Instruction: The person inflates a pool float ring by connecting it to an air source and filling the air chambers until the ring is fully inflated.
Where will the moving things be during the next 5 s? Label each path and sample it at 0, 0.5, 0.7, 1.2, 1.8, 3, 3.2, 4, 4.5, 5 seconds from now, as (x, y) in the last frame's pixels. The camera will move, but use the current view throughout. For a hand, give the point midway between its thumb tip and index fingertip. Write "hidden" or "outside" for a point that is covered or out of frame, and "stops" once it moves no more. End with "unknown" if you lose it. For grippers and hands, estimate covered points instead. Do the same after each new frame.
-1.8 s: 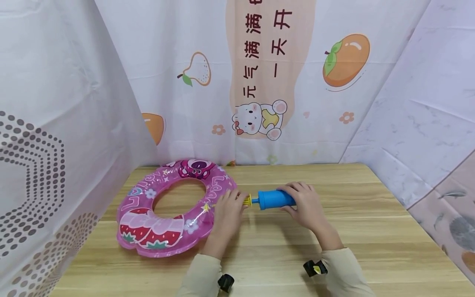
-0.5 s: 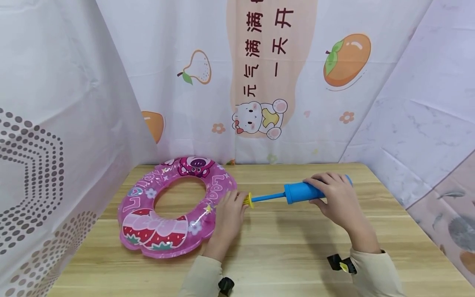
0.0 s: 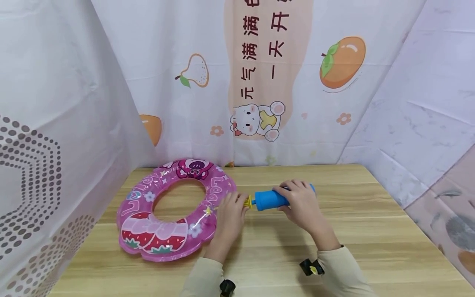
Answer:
blue and yellow hand pump: (270, 200) (267, 200) (270, 200) (283, 199) (282, 202) (270, 204) (276, 203) (293, 201) (276, 203) (270, 202)
right hand: (275, 200) (272, 200) (278, 200) (295, 200) (293, 202) (276, 205) (286, 204) (309, 202) (284, 204) (273, 203)

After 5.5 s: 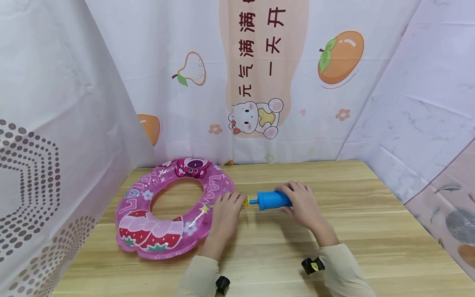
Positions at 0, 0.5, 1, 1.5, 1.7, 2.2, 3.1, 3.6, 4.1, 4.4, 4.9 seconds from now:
blue and yellow hand pump: (271, 200) (279, 201) (287, 200) (281, 199) (275, 199) (270, 201) (289, 201) (291, 199) (280, 201) stops
right hand: (276, 201) (289, 201) (301, 200) (292, 200) (283, 201) (274, 203) (304, 201) (308, 200) (289, 202) (281, 202) (285, 202)

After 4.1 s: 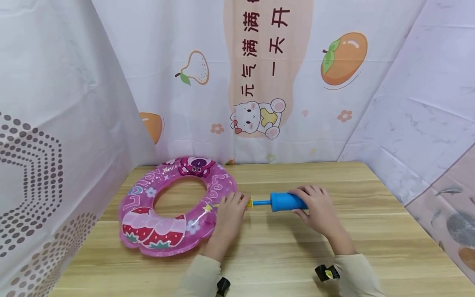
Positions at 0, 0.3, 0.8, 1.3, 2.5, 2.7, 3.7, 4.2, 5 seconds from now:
pink inflatable swim ring: (178, 206) (179, 207) (180, 206) (180, 207) (184, 206) (184, 206) (193, 207) stops
blue and yellow hand pump: (281, 201) (276, 202) (278, 202) (293, 201) (276, 200) (276, 201) (280, 207) (280, 206) (285, 201)
left hand: (249, 204) (251, 203) (250, 204) (249, 204) (255, 202) (256, 203) (229, 210) stops
right hand: (290, 203) (281, 203) (286, 202) (309, 203) (279, 202) (280, 203) (290, 208) (269, 205) (251, 209)

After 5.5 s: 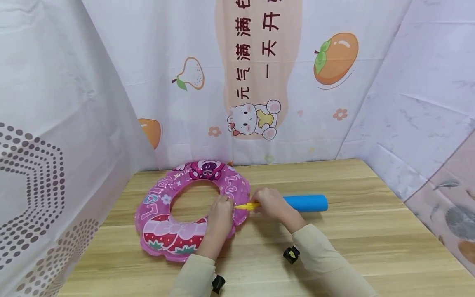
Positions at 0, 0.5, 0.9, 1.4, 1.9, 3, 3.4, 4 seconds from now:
blue and yellow hand pump: (284, 204) (280, 198) (285, 193) (293, 188) (281, 185) (278, 189) stops
right hand: (251, 209) (254, 200) (259, 201) (271, 203) (275, 203) (239, 212) stops

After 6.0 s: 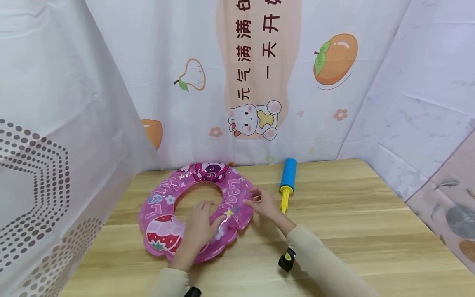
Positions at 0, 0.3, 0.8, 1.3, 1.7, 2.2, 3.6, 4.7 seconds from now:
pink inflatable swim ring: (196, 210) (196, 210) (195, 212) (197, 211) (197, 203) (193, 175) (205, 235) (210, 234)
left hand: (217, 210) (193, 211) unknown
right hand: (244, 199) (248, 195) (244, 196) (244, 198) (246, 191) (252, 170) (259, 206) (253, 222)

